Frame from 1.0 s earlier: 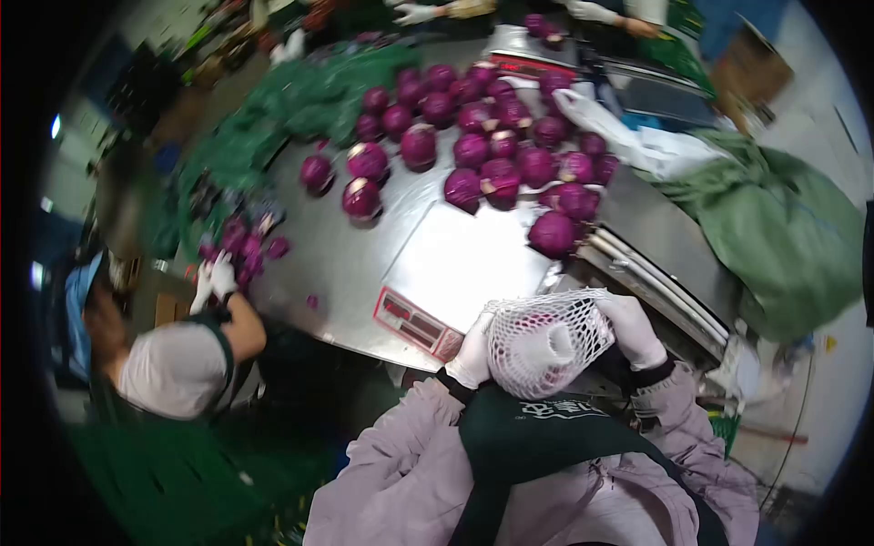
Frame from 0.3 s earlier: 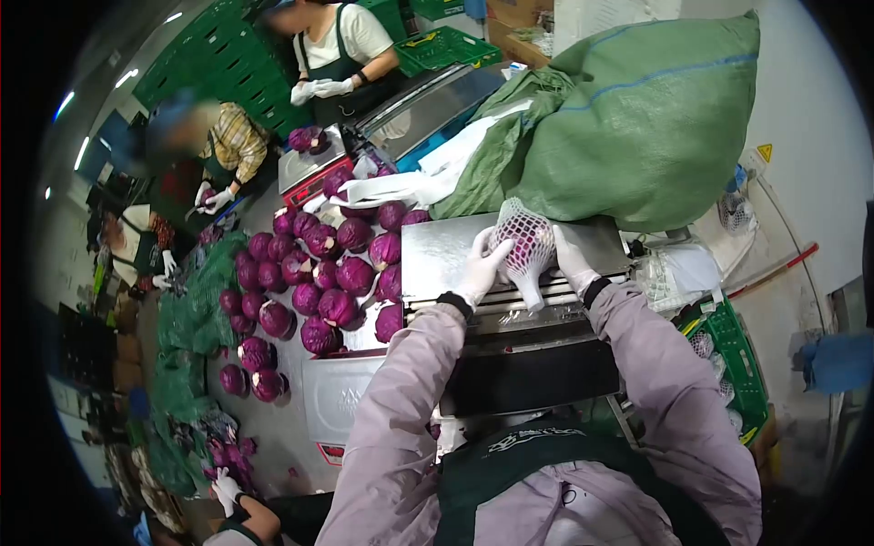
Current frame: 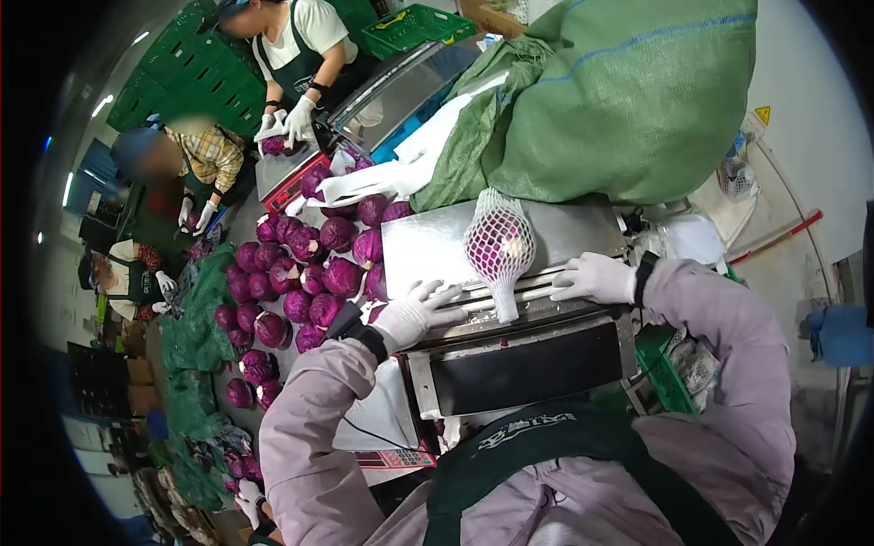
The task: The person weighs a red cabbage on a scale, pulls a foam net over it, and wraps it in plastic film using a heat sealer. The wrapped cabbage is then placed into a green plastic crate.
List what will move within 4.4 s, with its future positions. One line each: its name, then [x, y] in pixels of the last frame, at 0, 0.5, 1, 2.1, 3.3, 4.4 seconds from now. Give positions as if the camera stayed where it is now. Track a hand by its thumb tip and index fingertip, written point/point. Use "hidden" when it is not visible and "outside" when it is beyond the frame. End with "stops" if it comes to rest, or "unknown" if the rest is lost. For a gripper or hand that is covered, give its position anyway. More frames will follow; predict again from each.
red cabbage in white foam net: [500, 244] [500, 244] [510, 243] [513, 411] [667, 430] [749, 388]
clear plastic film sheet: [503, 308] [492, 316] [516, 250] [513, 403] [668, 429] [749, 390]
left hand: [438, 321]/[464, 309] [415, 310]/[430, 300] [490, 273]/[487, 232] [491, 430]/[495, 426] [656, 420]/[650, 422] [628, 440]/[629, 437]
right hand: [573, 293]/[557, 295] [563, 274]/[547, 266] [527, 262]/[513, 236] [542, 414]/[542, 410] [702, 421]/[688, 409] [694, 360]/[694, 356]

